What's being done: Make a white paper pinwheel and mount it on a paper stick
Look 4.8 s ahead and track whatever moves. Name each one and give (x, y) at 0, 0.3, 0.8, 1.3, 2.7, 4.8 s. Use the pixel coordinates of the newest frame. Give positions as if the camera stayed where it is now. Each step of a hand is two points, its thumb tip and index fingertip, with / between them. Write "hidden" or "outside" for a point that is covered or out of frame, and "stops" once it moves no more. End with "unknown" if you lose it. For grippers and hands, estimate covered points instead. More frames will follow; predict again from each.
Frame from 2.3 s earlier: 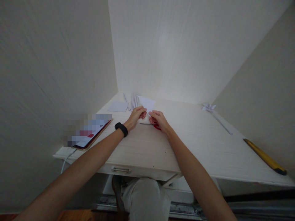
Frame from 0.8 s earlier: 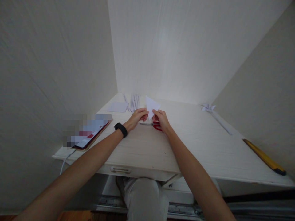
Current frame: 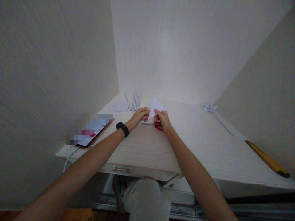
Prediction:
white paper square: (155, 106) (155, 105) (155, 105) (157, 104) (156, 104) (144, 109)
right hand: (154, 109)/(155, 119) (154, 109)/(155, 119) (154, 109)/(155, 118) (156, 108)/(156, 117) (159, 108)/(156, 114) (148, 112)/(149, 118)

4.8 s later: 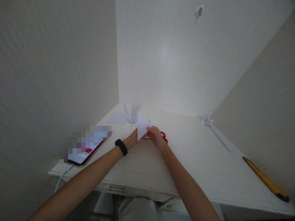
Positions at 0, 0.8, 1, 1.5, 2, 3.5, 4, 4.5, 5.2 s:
white paper square: (142, 125) (151, 121) (150, 119) (150, 120) (149, 121) (147, 122) (147, 127) stops
right hand: (147, 128)/(147, 134) (154, 124)/(153, 133) (153, 124)/(152, 133) (150, 126)/(150, 133) (150, 127)/(149, 133) (150, 127)/(149, 128) (151, 126)/(150, 125) (150, 127)/(149, 126) (154, 129)/(147, 121)

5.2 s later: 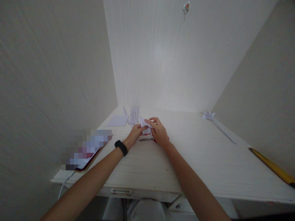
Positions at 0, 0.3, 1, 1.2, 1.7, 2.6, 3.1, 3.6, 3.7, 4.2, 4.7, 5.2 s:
white paper square: (145, 126) (146, 127) (147, 125) (148, 124) (150, 123) (152, 123) (153, 123) (153, 125) (153, 125) (153, 125) (154, 128) (155, 129)
left hand: (149, 127)/(150, 127) (144, 123)/(149, 124) (149, 127)/(149, 124) (149, 127)/(150, 126) (148, 127)/(147, 127) (149, 127)/(147, 127) (149, 127)/(147, 127) (150, 128)/(147, 128) stops
right hand: (153, 128)/(145, 120) (153, 129)/(145, 121) (152, 126)/(150, 120) (153, 124)/(151, 122) (154, 122)/(154, 122) (156, 121)/(156, 122) stops

